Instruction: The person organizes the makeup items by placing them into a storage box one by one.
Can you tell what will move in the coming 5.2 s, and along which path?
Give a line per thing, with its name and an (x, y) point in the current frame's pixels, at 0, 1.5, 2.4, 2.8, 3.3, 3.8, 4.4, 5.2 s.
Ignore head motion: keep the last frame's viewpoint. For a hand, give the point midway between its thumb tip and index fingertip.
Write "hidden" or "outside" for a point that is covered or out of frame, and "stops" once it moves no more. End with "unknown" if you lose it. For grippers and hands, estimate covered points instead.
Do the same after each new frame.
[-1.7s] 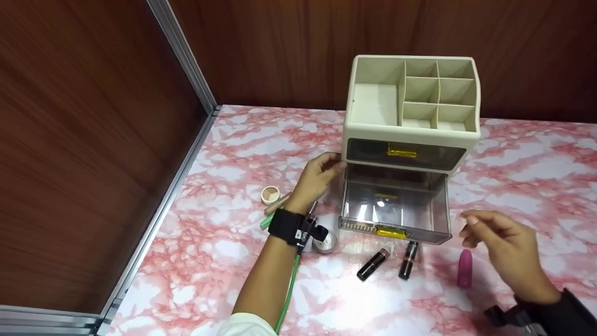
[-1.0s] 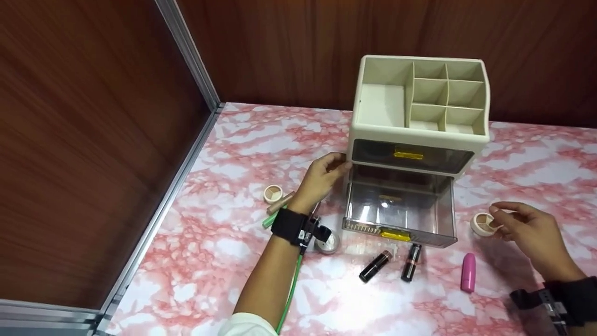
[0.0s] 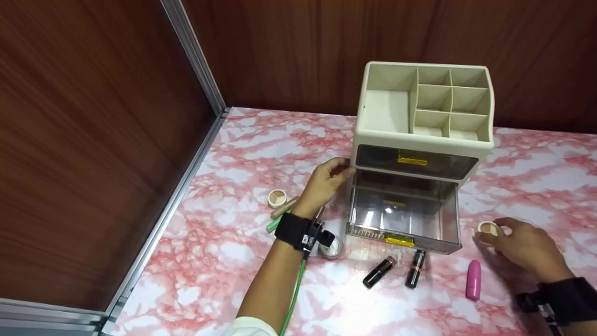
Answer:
round three-shade concealer pot: (488, 231) (454, 209) (396, 213) (383, 206) (377, 209) (369, 215) (365, 218) (364, 220)
right hand: (490, 222) (455, 206) (399, 211) (387, 199) (375, 203) (370, 210) (369, 212) (369, 203)

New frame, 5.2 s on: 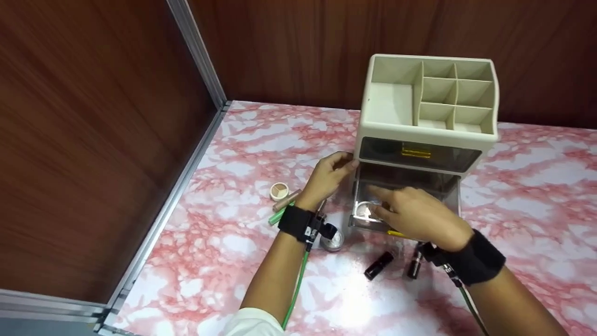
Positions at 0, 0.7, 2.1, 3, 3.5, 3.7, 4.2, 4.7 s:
round white compact: hidden hidden (295, 218) (297, 218) (303, 206) (305, 205) (306, 203) (314, 186)
left hand: (362, 157) (364, 157) (292, 177) (302, 210) (307, 200) (310, 199) (313, 201) (323, 183)
right hand: (372, 196) (504, 158) (471, 168) stops

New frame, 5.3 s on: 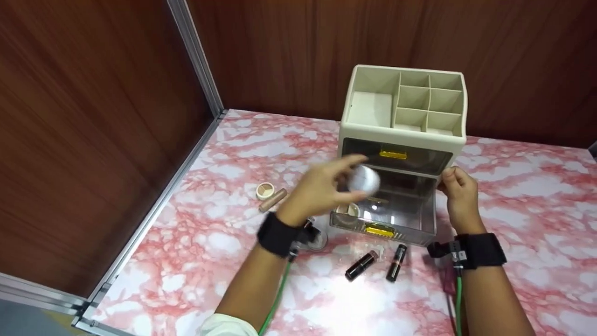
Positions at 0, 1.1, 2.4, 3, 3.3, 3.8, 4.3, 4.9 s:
round white compact: (364, 181) (381, 206) (381, 213) stops
left hand: (370, 174) (390, 205) (390, 208) (384, 208) (388, 204) (391, 208) (387, 200) (318, 156)

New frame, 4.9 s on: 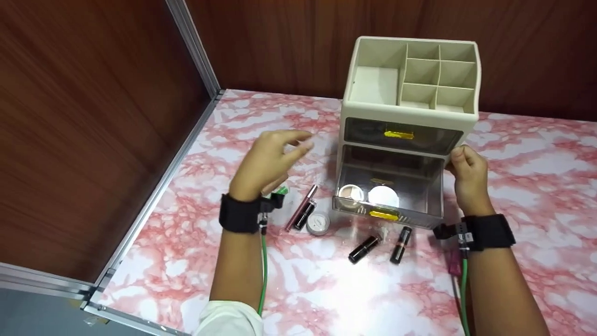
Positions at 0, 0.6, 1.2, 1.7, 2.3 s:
round three-shade concealer pot: (267, 174) (267, 174) hidden hidden (270, 136)
left hand: (319, 137) (283, 151) (278, 166) (271, 171) (276, 130)

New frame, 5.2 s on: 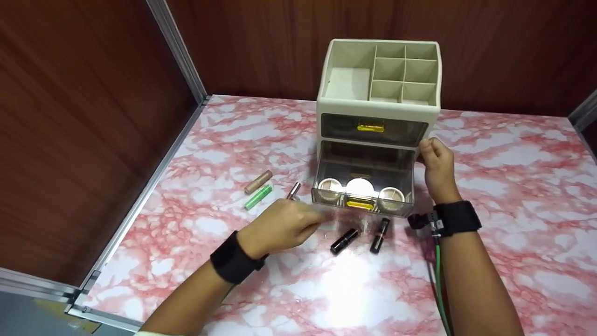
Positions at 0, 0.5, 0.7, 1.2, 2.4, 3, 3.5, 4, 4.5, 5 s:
clear jar of white powder: (301, 216) (301, 216) (305, 219) (305, 226) (333, 165) (343, 165) (341, 167) stops
left hand: (324, 220) (317, 219) (315, 219) (319, 223) (347, 162) (356, 162) (350, 166) (343, 166) (338, 172) (348, 166)

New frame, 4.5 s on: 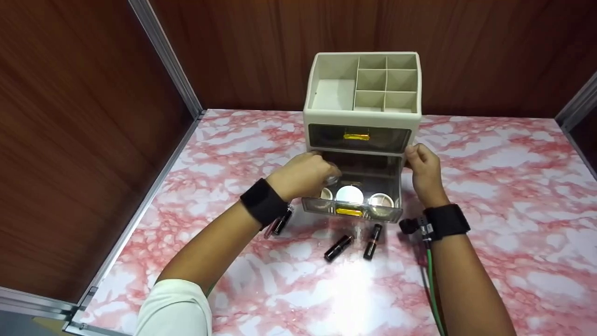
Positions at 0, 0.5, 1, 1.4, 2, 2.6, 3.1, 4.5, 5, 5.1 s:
clear drawer with yellow handle: (353, 187) (353, 187) (353, 187) (353, 187) (353, 187) (352, 186) (352, 182) (356, 168) stops
left hand: (328, 180) (337, 174) (313, 152) (306, 182) (304, 204) (308, 207) (309, 198) (312, 165) (317, 157) (318, 155)
right hand: (410, 149) (411, 149) (410, 150) (410, 150) (407, 194) (399, 217) (398, 210) (401, 173) (402, 167) (403, 166)

